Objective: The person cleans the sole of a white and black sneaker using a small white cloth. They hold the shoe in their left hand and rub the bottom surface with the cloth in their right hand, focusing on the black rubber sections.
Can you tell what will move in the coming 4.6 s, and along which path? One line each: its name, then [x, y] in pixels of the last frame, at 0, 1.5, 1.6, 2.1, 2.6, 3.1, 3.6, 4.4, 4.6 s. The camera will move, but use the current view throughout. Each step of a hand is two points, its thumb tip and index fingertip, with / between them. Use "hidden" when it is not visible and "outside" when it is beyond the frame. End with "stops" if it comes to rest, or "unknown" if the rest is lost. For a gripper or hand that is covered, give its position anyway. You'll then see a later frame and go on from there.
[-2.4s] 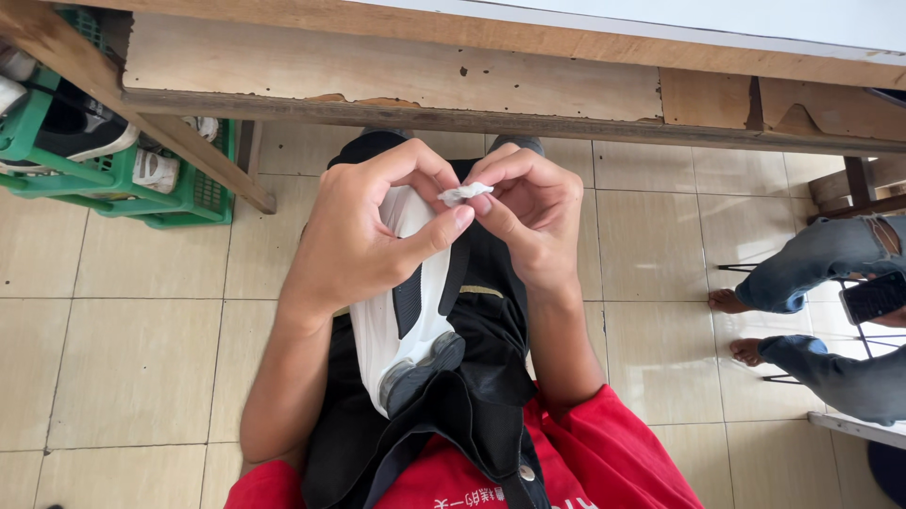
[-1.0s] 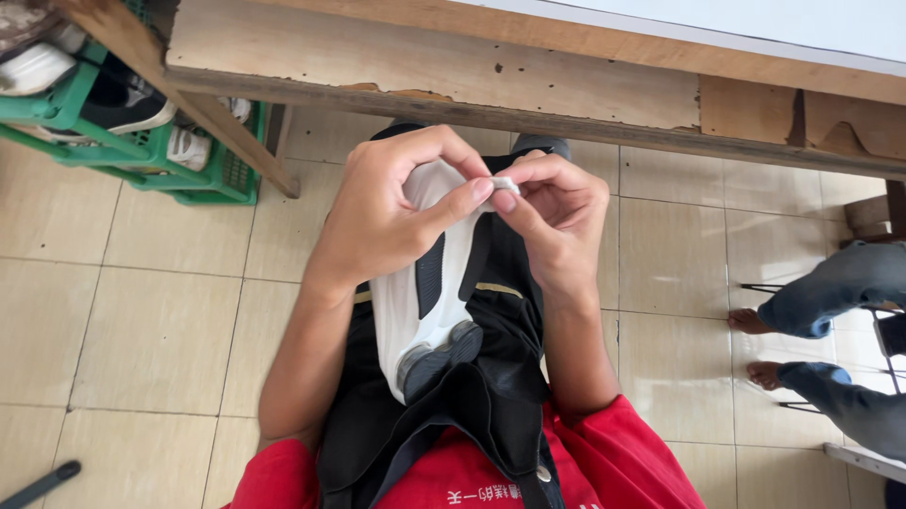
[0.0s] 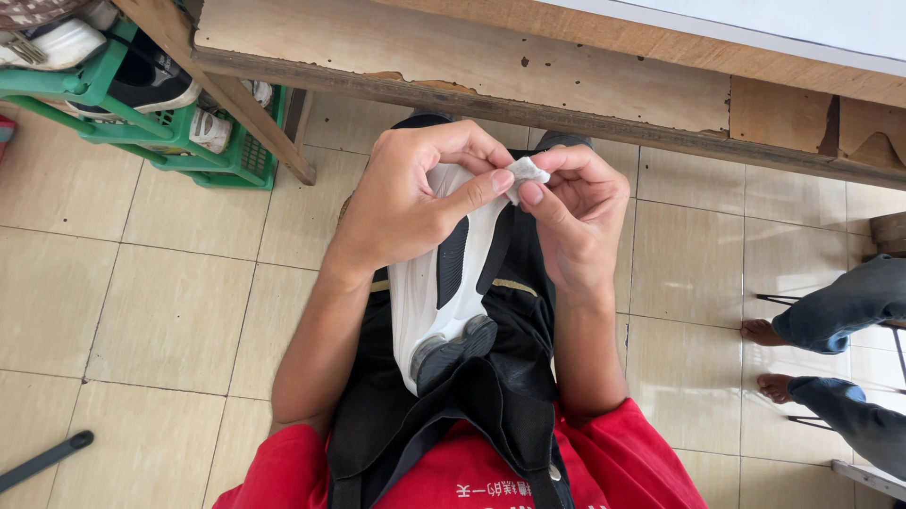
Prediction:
white and black sneaker: [444, 280] [427, 263] [428, 265] [426, 261] [424, 260] [422, 260] [408, 259] [415, 268] [415, 268]
small white cloth: [525, 174] [491, 267] [480, 281] [465, 281] [451, 292] [446, 291] [435, 292] [433, 289] [442, 295]
left hand: [512, 176]/[509, 175] [419, 281]/[465, 158] [422, 285]/[467, 157] [421, 281]/[463, 156] [413, 267]/[458, 161] [420, 262]/[458, 162] [440, 180]/[432, 178] [457, 206]/[453, 187] [455, 204]/[452, 185]
right hand: [524, 186]/[533, 169] [479, 273]/[495, 268] [468, 288]/[481, 283] [470, 283]/[468, 288] [453, 294]/[451, 295] [447, 287]/[442, 287] [438, 292]/[437, 294] [436, 280]/[424, 288] [445, 291]/[436, 303]

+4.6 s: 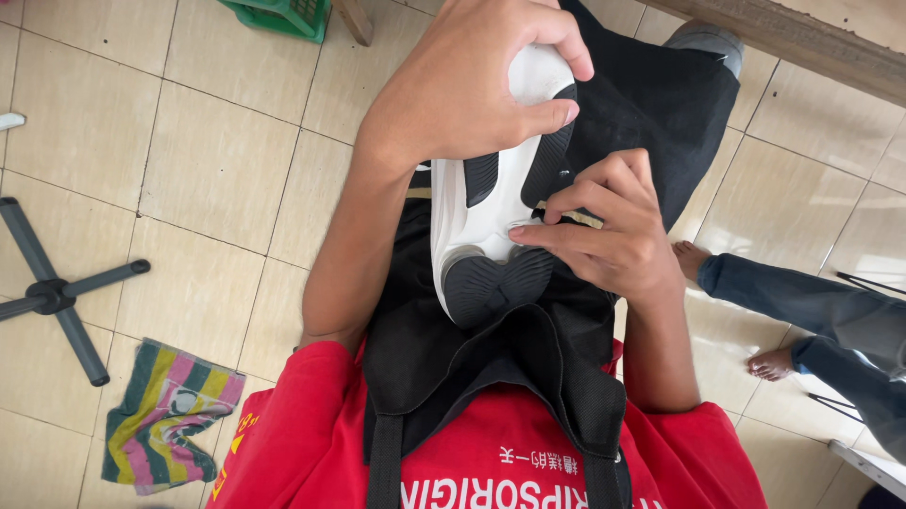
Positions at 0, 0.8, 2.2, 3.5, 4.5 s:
left hand: [572, 109]/[577, 81] [571, 94]/[579, 79] [574, 93]/[585, 86] [578, 102]/[594, 92] [578, 103]/[586, 92]
right hand: [528, 222]/[512, 234] [521, 225]/[511, 231] [522, 222]/[506, 230] [527, 222]/[521, 222] [539, 228]/[532, 235]

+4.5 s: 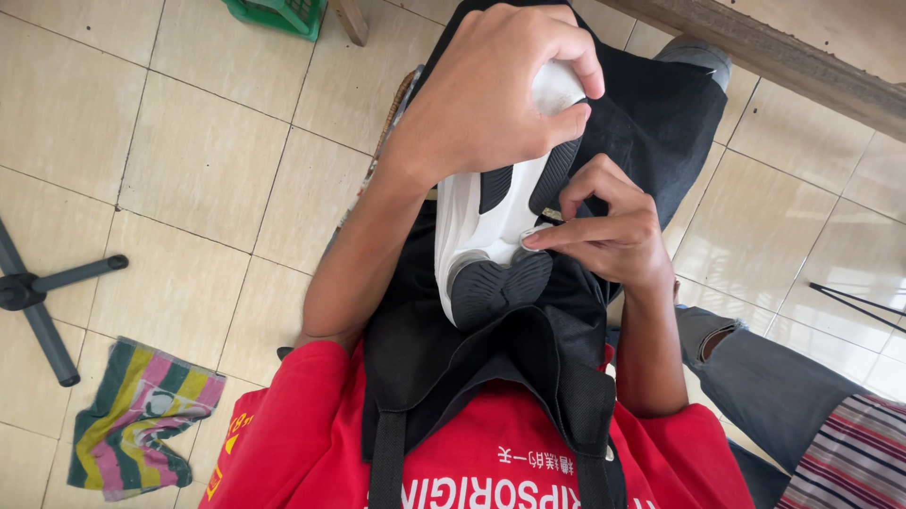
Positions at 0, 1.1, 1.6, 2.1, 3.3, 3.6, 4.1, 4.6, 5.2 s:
small white cloth: [535, 235] [527, 240] [517, 231] [532, 220] [491, 235] [482, 236] [494, 245] [473, 244] [481, 245]
left hand: [579, 111]/[587, 100] [585, 106]/[595, 99] [598, 101]/[598, 102] [603, 105]/[603, 106] [606, 99]/[602, 103] [609, 99]/[613, 103] [603, 99]/[605, 100] [600, 101]/[602, 102] [597, 103]/[602, 110]
right hand: [536, 232]/[528, 238] [525, 238]/[519, 236] [518, 218]/[521, 216] [537, 212]/[537, 217] [502, 225]/[488, 236] [494, 230]/[474, 241] [496, 229]/[490, 240] [488, 233]/[464, 244] [488, 234]/[475, 245]

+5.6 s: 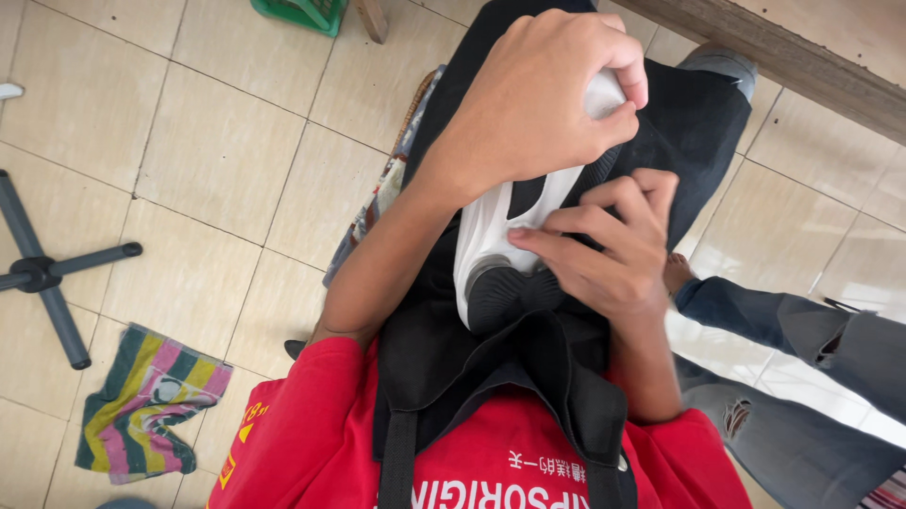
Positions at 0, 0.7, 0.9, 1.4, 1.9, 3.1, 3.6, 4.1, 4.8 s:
small white cloth: [520, 235] [516, 240] [506, 253] [509, 247] [507, 240] [519, 246] [494, 247] [524, 247] [514, 252]
right hand: [529, 220]/[512, 237] [522, 230]/[508, 238] [508, 246]/[503, 252] [509, 241]/[506, 243] [518, 237]/[500, 238] [524, 226]/[515, 244] [508, 239]/[490, 247] [529, 232]/[518, 246] [519, 236]/[511, 251]

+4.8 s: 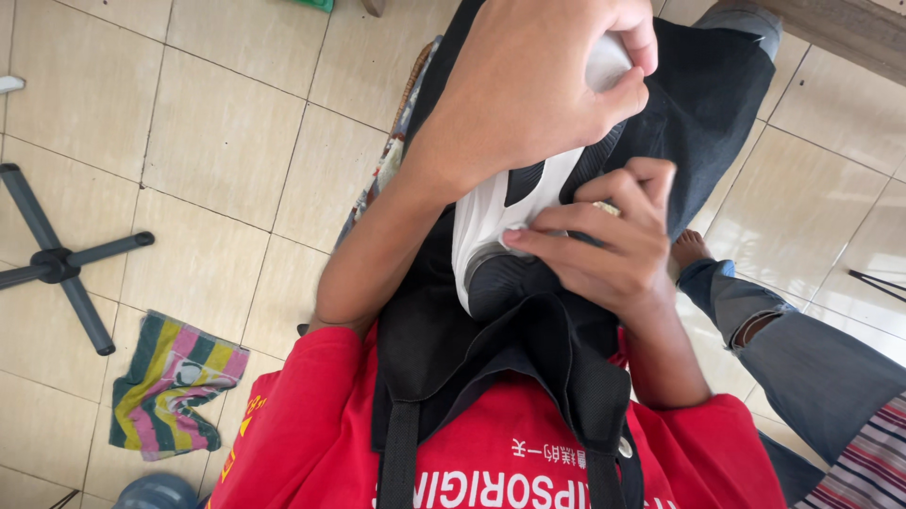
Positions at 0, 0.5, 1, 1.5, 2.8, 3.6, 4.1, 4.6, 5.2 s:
white and black sneaker: [528, 177] [529, 177] [510, 176] [515, 200] [565, 225] [558, 227] [571, 226] [578, 234] [566, 226]
small white cloth: [512, 235] [544, 184] [522, 199] hidden hidden hidden hidden hidden [644, 110]
left hand: [635, 71]/[632, 72] [626, 62]/[629, 60] [602, 50]/[606, 53] [695, 40]/[653, 42] outside/[669, 65] unknown
right hand: [518, 218]/[509, 234] [538, 178]/[553, 180] [520, 191]/[527, 196] [558, 155]/[556, 174] [634, 104]/[649, 115] [597, 154]/[603, 150] [678, 47]/[681, 46] [664, 78]/[662, 66] [647, 118]/[639, 111]

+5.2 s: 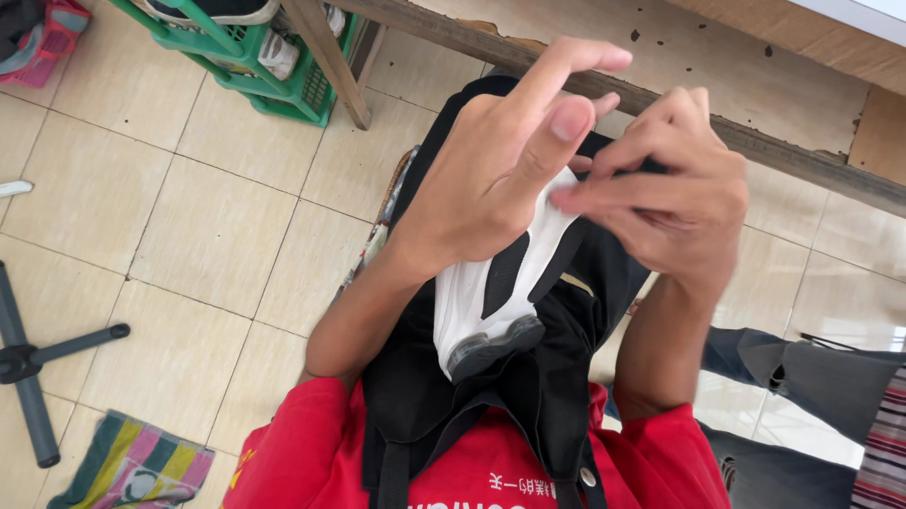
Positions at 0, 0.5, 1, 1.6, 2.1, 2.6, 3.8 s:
white and black sneaker: [507, 266] [500, 264] [510, 270] [528, 269] [532, 271] [507, 258] [492, 238]
small white cloth: [561, 197] [552, 231] [564, 211] [580, 186] [580, 176] [580, 167] [505, 281]
left hand: [575, 112]/[629, 68] [568, 114]/[634, 64] [596, 142]/[638, 84] [606, 121]/[661, 99] [621, 132]/[665, 96] [594, 117]/[584, 132] [528, 104]/[561, 144]
right hand: [563, 201]/[558, 197] [564, 235]/[546, 253] [561, 197]/[562, 204] [580, 181]/[582, 198] [611, 124]/[616, 146] [568, 163]/[581, 179] [502, 272]/[508, 285]

